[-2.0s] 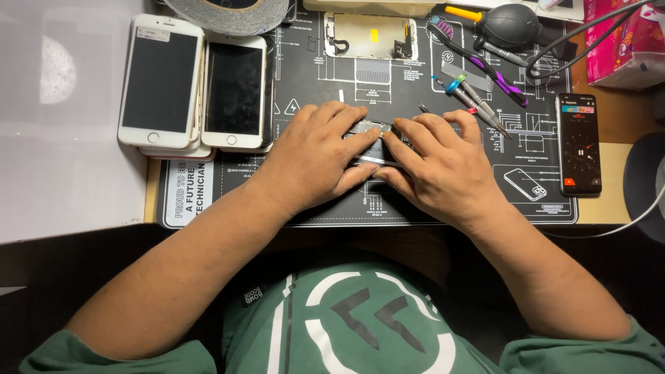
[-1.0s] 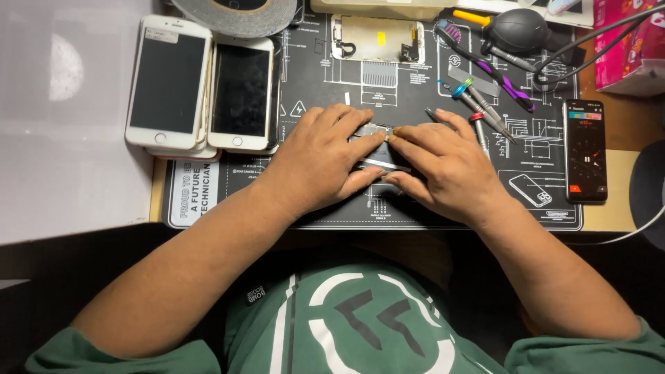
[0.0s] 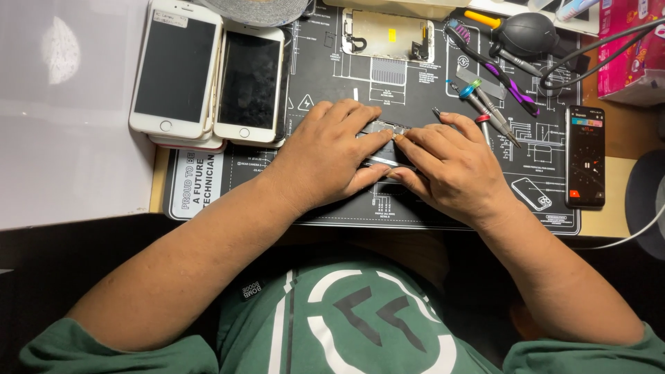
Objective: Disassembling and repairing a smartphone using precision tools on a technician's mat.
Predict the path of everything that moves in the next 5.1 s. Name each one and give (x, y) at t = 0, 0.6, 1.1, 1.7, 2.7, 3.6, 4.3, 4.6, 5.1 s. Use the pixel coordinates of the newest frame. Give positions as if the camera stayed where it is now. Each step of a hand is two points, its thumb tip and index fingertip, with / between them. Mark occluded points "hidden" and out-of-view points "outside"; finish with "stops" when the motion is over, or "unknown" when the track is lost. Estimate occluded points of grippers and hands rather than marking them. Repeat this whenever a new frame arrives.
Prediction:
opened black smartphone body: (382, 146) (386, 155) (385, 154) (398, 160) (399, 163) (398, 161) (393, 168) stops
left hand: (390, 168)/(389, 134) (391, 177)/(376, 147) (373, 145)/(383, 110) (388, 168)/(399, 147) (388, 166)/(405, 152) (385, 160)/(401, 151) (385, 158)/(393, 144) (382, 157)/(392, 149) (381, 157)/(395, 152)
right hand: (391, 169)/(398, 140) (404, 188)/(413, 147) (392, 192)/(397, 152) (404, 171)/(423, 131) (406, 167)/(417, 157) (405, 165)/(406, 158) (423, 161)/(412, 142) (415, 163)/(402, 157) (407, 161)/(400, 159)

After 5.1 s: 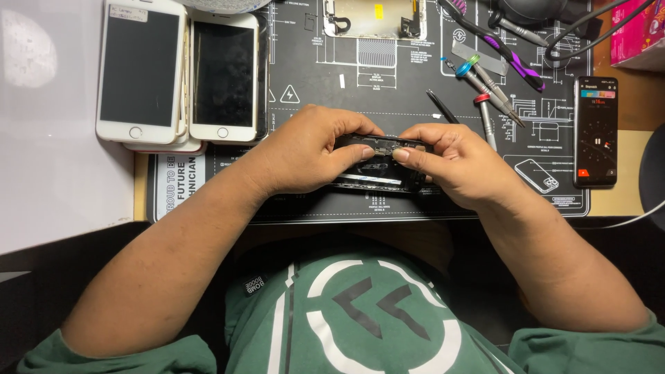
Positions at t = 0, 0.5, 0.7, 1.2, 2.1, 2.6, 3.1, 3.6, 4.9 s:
opened black smartphone body: (381, 164) (385, 158) (383, 157) (381, 155) (379, 151) (379, 154) (380, 153) (379, 134) (386, 127)
left hand: (368, 152)/(383, 144) (367, 154)/(377, 155) (366, 153)/(376, 156) (366, 153)/(375, 155) (365, 149)/(372, 150) (364, 150)/(369, 151) (364, 145)/(372, 146) (361, 124)/(372, 103) (366, 119)/(370, 97)
right hand: (398, 152)/(391, 149) (394, 169)/(391, 144) (382, 164)/(387, 148) (384, 161)/(392, 155) (382, 155)/(391, 153) (379, 158)/(384, 148) (380, 159)/(381, 144) (444, 119)/(437, 100) (473, 128)/(466, 121)

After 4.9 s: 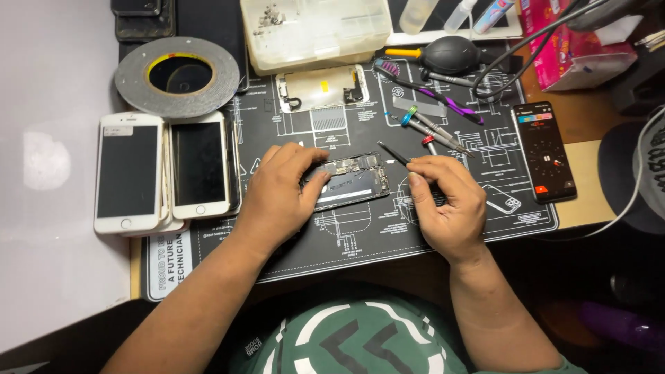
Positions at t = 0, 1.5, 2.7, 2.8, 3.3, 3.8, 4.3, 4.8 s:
green-capped precision screwdriver: (433, 127) (407, 40) (406, 48) (401, 51) outside outside outside (407, 51)
left hand: (325, 177)/(326, 159) (317, 160)/(327, 153) (321, 167)/(325, 148) (321, 166)/(325, 147) (322, 165)/(326, 151) (319, 162)/(327, 152) (320, 164)/(326, 153) (289, 138)/(294, 148)
right hand: (414, 173)/(408, 168) (397, 53)/(394, 40) (403, 41)/(389, 42) (385, 46)/(389, 49) outside (311, 7)/outside outside (383, 58)/(385, 56)

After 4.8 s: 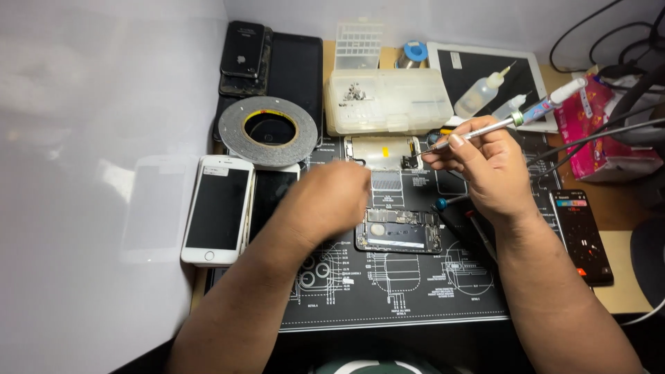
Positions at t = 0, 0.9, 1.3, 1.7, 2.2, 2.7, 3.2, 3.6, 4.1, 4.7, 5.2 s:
green-capped precision screwdriver: (475, 134) (476, 159) (475, 156) (479, 166) (471, 166) (478, 164) (451, 192) (454, 173) (512, 147) (496, 151) (504, 156)
left hand: (359, 190)/(358, 200) (359, 182)/(359, 189) (367, 189)/(368, 193) (381, 209)/(374, 211) (381, 210)/(372, 211) (380, 209)/(372, 210) (379, 208)/(379, 204) stops
right hand: (453, 137)/(454, 135) (463, 172)/(459, 170) (454, 167)/(450, 165) (474, 180)/(468, 185) (455, 178)/(454, 181) (469, 175)/(457, 177) (443, 202)/(441, 201) (446, 176)/(439, 182) (495, 149)/(496, 154) (461, 167)/(472, 165) (473, 163)/(484, 167)

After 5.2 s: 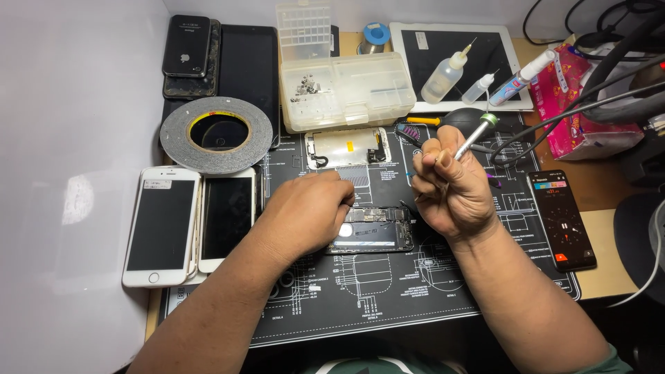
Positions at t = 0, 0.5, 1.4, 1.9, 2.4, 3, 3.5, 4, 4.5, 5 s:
green-capped precision screwdriver: (469, 143) (468, 144) (430, 156) (438, 163) (438, 152) (448, 176) (445, 177) (449, 168) stops
left hand: (343, 207)/(344, 206) (343, 206)/(345, 205) (379, 180)/(387, 178) (355, 151)/(365, 156) (352, 144)/(363, 150) (358, 150)/(370, 153) (364, 152)/(373, 156) stops
right hand: (436, 154)/(449, 157) (434, 157)/(449, 161) (389, 174)/(408, 175) (437, 151)/(408, 154) (416, 158)/(417, 140) (420, 178)/(423, 165) (416, 175)/(420, 165) (423, 168)/(425, 157) (423, 166)/(425, 155) (418, 168)/(421, 157)

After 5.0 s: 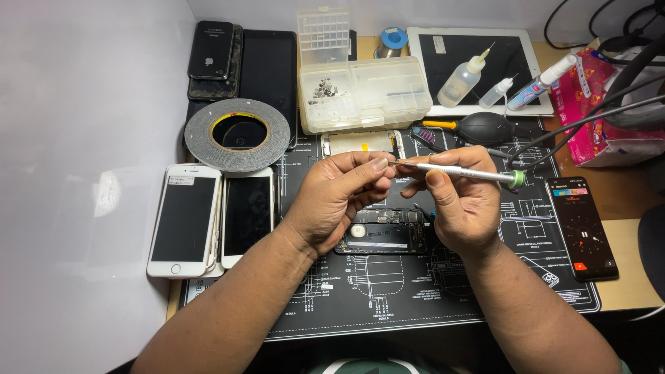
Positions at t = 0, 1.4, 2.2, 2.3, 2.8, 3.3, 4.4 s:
green-capped precision screwdriver: (462, 171) (416, 178) (413, 181) stops
left hand: (382, 160)/(390, 161) (309, 79)/(318, 79) (296, 69)/(311, 70) (297, 77)/(306, 79) (289, 75)/(319, 82) (287, 75)/(310, 92) (305, 96)/(311, 101)
right hand: (435, 173)/(437, 161) (393, 185)/(388, 176) (392, 187)/(387, 178) (391, 186)/(386, 177) (392, 185)/(387, 176) (390, 187)/(385, 178) (390, 189)/(385, 182)

